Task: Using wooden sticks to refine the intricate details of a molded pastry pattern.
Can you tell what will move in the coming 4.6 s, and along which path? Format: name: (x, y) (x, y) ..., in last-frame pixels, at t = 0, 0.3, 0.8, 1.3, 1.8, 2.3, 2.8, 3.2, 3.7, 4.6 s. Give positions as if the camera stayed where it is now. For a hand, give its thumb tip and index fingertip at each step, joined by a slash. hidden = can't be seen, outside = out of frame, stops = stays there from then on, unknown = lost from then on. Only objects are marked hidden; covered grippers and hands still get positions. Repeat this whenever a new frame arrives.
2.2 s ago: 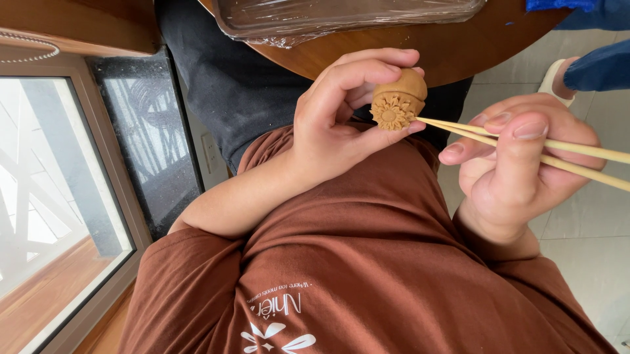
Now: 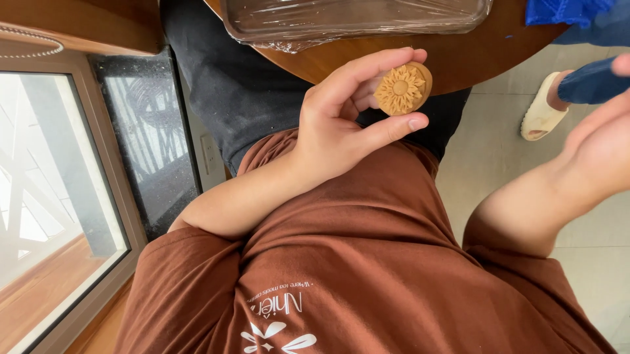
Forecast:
brown flower-patterned pastry: (404, 88) (401, 89) (404, 91) (403, 93) (403, 96) (396, 88) (403, 74) (408, 91) stops
pair of wooden sticks: hidden (533, 153) (526, 169) (521, 168) (520, 167) (527, 166) (541, 138) (537, 142) (528, 141) (523, 142)
left hand: (423, 126)/(407, 56) (424, 126)/(403, 61) (424, 132)/(403, 64) (423, 134)/(403, 66) (423, 138)/(403, 67) (419, 123)/(395, 61) (414, 110)/(406, 40) (422, 129)/(410, 59) (422, 132)/(408, 58) (420, 136)/(409, 60)

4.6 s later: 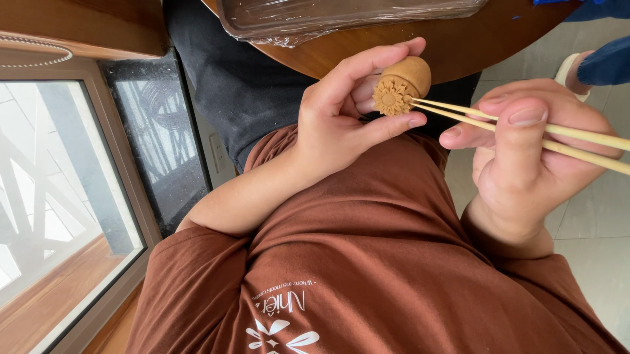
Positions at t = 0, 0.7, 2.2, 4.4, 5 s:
brown flower-patterned pastry: (402, 87) (402, 88) (400, 88) (418, 43) (424, 71)
pair of wooden sticks: (524, 131) (523, 131) (535, 137) hidden (588, 147)
left hand: (417, 128)/(401, 51) (418, 128)/(402, 55) (419, 126)/(400, 56) (409, 81)/(416, 1) (417, 107)/(425, 30)
right hand: (529, 97)/(496, 111) (526, 97)/(492, 111) (554, 107)/(535, 112) unknown

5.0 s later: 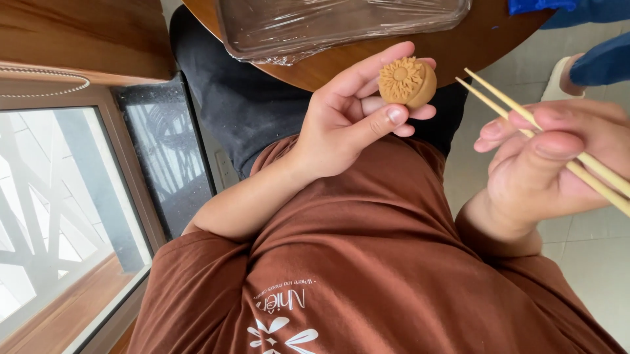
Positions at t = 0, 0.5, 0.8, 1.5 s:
brown flower-patterned pastry: (407, 83) (411, 95) stops
pair of wooden sticks: (551, 142) (525, 177) (520, 175) (518, 172)
left hand: (403, 115)/(405, 48) (407, 131)/(411, 60) stops
right hand: (570, 148)/(552, 113) (537, 180)/(521, 147) (529, 175)/(514, 143) (526, 171)/(512, 142)

